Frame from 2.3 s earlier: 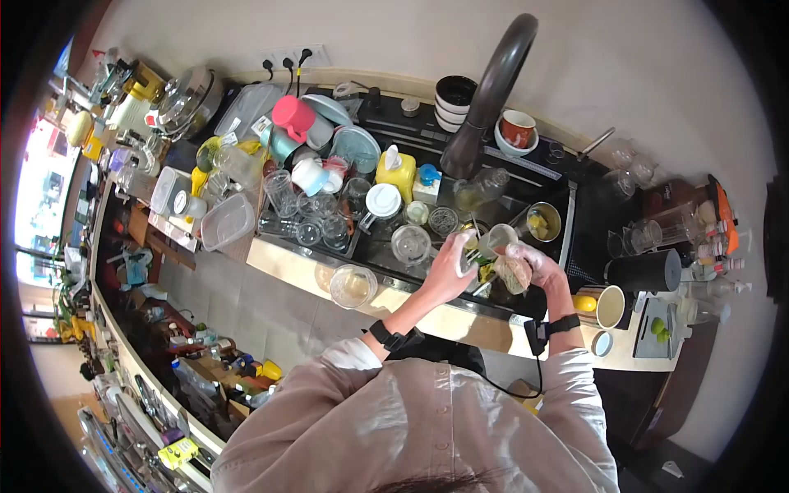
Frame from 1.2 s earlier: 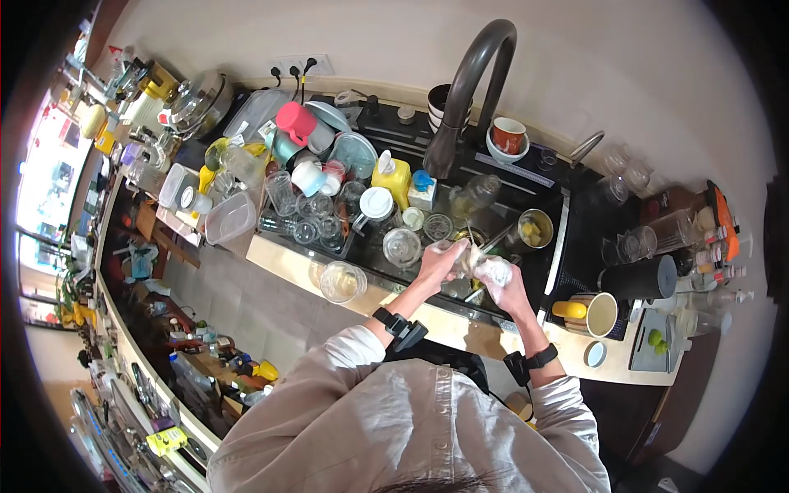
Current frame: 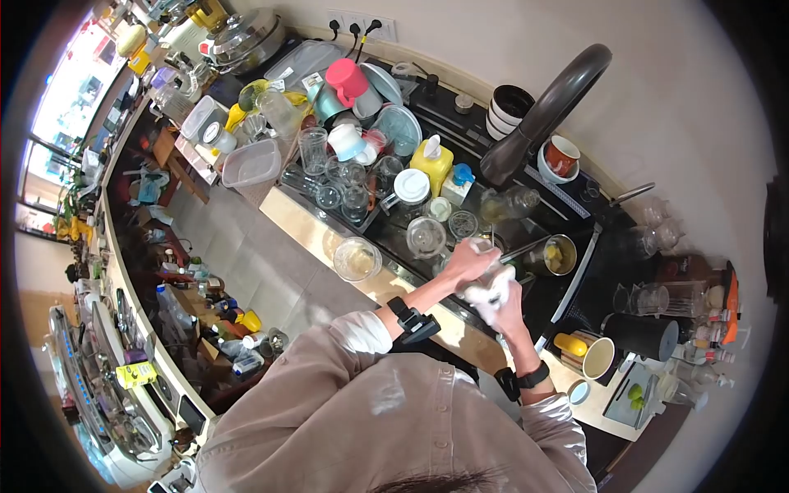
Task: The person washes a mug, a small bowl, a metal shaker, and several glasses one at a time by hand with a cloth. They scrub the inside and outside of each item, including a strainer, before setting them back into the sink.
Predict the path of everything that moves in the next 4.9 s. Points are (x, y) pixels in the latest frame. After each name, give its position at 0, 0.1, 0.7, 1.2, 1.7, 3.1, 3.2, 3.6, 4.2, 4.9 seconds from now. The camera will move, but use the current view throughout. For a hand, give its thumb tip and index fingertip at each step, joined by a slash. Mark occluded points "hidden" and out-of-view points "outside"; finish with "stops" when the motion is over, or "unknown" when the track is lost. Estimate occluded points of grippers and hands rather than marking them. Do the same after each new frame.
small clear cup: (486, 259) (486, 255) (487, 253) (483, 258) (481, 257) (495, 281) (495, 283) (497, 280) (493, 281) (472, 282)
soapy brownish dishcloth: (488, 291) (499, 291) (501, 279) (501, 278) (503, 288) (505, 278) (506, 281) (505, 274) (497, 274) (470, 275)
left hand: (495, 250)/(491, 254) (497, 252)/(494, 252) (491, 241)/(490, 246) (487, 247)/(488, 252) (480, 239)/(475, 242) (485, 306)/(481, 292) (491, 307)/(489, 300) (491, 307)/(488, 290) (481, 299)/(479, 289) (453, 298)/(453, 282)
right hand: (474, 294)/(485, 286) (507, 282)/(494, 274) (520, 266)/(494, 266) (504, 269)/(489, 274) (522, 269)/(497, 270) (500, 277)/(495, 271) (499, 278)/(495, 273) (500, 276)/(500, 272) (484, 277)/(487, 272) (457, 278)/(458, 270)

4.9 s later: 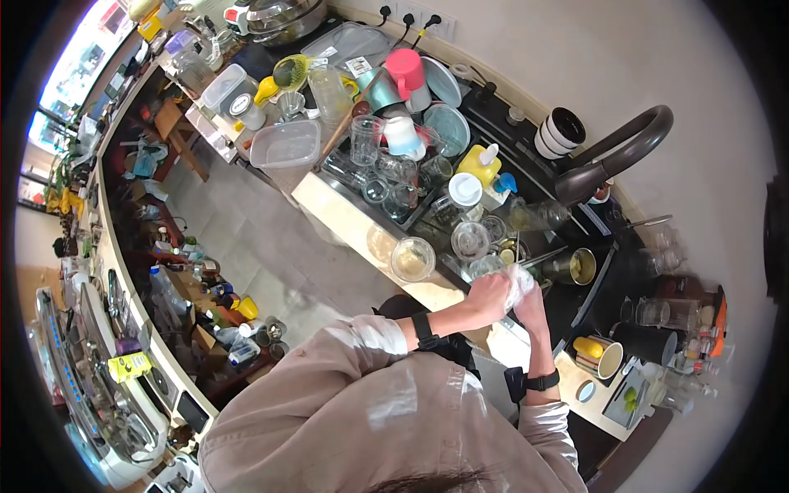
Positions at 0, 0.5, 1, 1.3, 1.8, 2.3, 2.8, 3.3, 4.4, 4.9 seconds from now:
small clear cup: (512, 287) (430, 255) (405, 259) (422, 261) (412, 259) stops
soapy brownish dishcloth: (521, 282) (551, 297) (540, 297) (537, 293) (523, 268) (499, 250) (503, 254) (501, 256) (554, 275) (563, 280)
small metal measuring cup with thin handle: (507, 256) (507, 256) (507, 256) (507, 256) (507, 256) (512, 251) (518, 246) (516, 247) (542, 264) (530, 268)
left hand: (501, 302)/(501, 287) (455, 273)/(442, 239) (436, 270)/(419, 237) (466, 264)/(461, 244) (507, 274)/(502, 260) (482, 271)/(473, 257) (488, 265)/(484, 251) (484, 274)/(480, 260) (523, 271)/(529, 255) (528, 269)/(520, 280)
right hand: (510, 284)/(509, 276) (558, 290)/(558, 287) (540, 295)/(540, 292) (537, 290)/(536, 288) (523, 268)/(524, 266) (499, 249)/(498, 248) (504, 252)/(504, 249) (502, 255)/(501, 252) (559, 271)/(559, 270) (564, 274)/(565, 277)

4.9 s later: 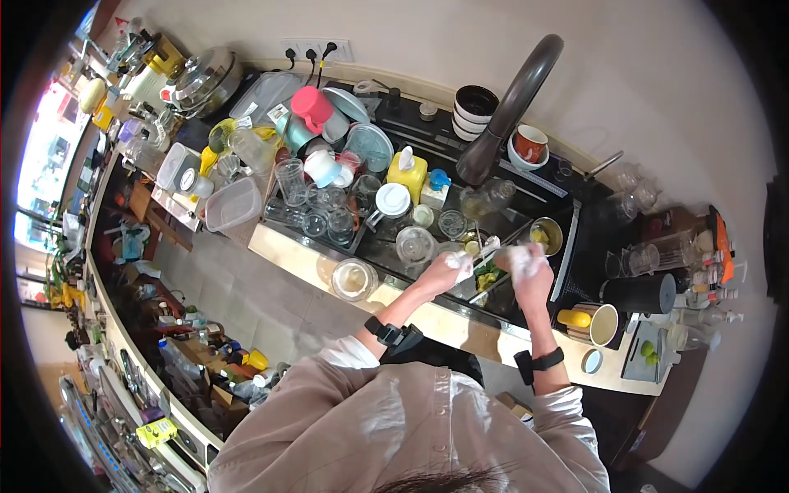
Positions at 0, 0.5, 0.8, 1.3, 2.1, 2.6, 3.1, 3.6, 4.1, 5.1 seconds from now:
soapy brownish dishcloth: (515, 259) (487, 243) (488, 253) (479, 241) (482, 279) (476, 290) (478, 259) (477, 238) (464, 241) (477, 236)
small metal measuring cup with thin handle: (476, 256) (481, 266) (479, 261) (487, 254) (468, 245) (401, 222) (343, 277) (350, 278) stops
round metal strainer: (452, 223) (452, 223) (452, 223) (452, 223) (452, 223) (452, 223) (452, 223) (452, 223) (452, 223) (473, 206)
left hand: (472, 258)/(469, 271) (477, 268)/(473, 275) (469, 272)/(463, 277) (478, 268)/(478, 278) (467, 255)/(460, 253) (395, 233)/(397, 241) (332, 287)/(333, 283) (341, 274)/(333, 263) (358, 274)/(351, 269) (412, 259)/(400, 253)
right hand: (514, 252)/(517, 255) (498, 257)/(493, 251) (495, 258)/(497, 256) (494, 251)/(489, 249) (472, 280)/(476, 279) (480, 293)/(484, 286) (480, 260)/(486, 259) (475, 240)/(479, 237) (461, 232)/(476, 232) (480, 218)/(491, 223)

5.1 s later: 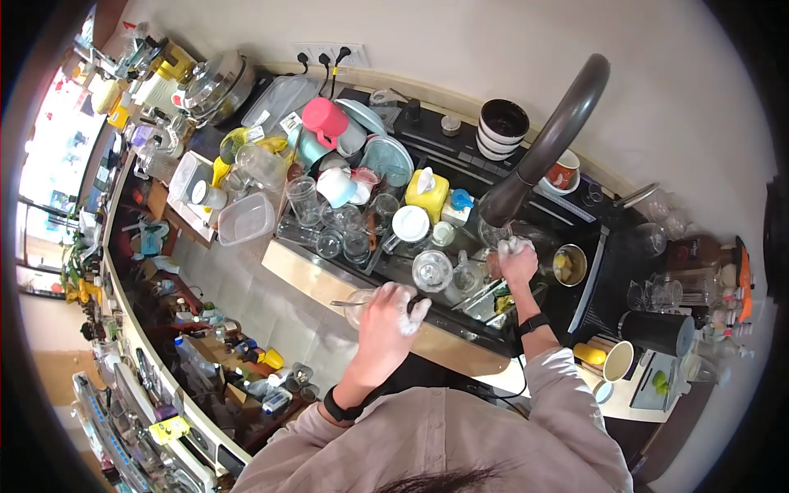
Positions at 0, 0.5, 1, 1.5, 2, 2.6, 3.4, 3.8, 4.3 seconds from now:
soapy brownish dishcloth: (498, 261) (521, 286) (564, 285) (521, 281) (528, 290) (547, 284) (578, 279) (544, 279) (530, 290)
round metal strainer: (496, 232) (526, 244) (521, 260) (519, 263) (522, 258) (521, 258) (533, 267) (529, 270) (519, 269)
left hand: (425, 303)/(413, 296) (510, 268)/(498, 260) (506, 275)/(500, 277) (505, 284)/(502, 289) (506, 277)/(504, 279) (507, 280)/(501, 286) (515, 286)/(520, 300) (512, 287)/(519, 307) (498, 282)/(510, 300)
right hand: (503, 243)/(514, 248) (529, 266)/(531, 268) (551, 282)/(567, 275) (512, 292)/(514, 278) (518, 293)/(522, 280) (539, 295)/(540, 283) (585, 282)/(585, 267) (532, 298)/(537, 283) (528, 306)/(529, 294)

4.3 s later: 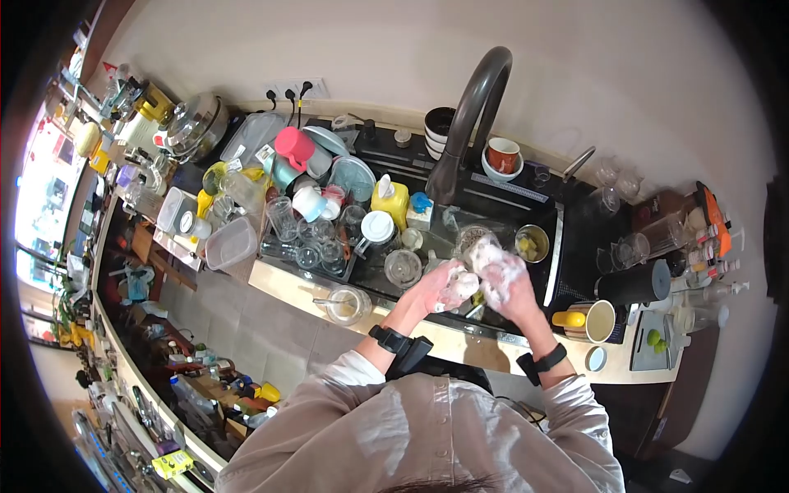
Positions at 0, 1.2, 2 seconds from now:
soapy brownish dishcloth: (489, 260) (490, 248) (460, 275)
round metal strainer: (476, 244) (470, 236) (439, 268)
left hand: (461, 261)/(475, 275) (405, 274)/(400, 266) (427, 275)/(420, 272)
right hand: (491, 276)/(489, 264) (480, 241)/(493, 246) (452, 282)/(460, 265)

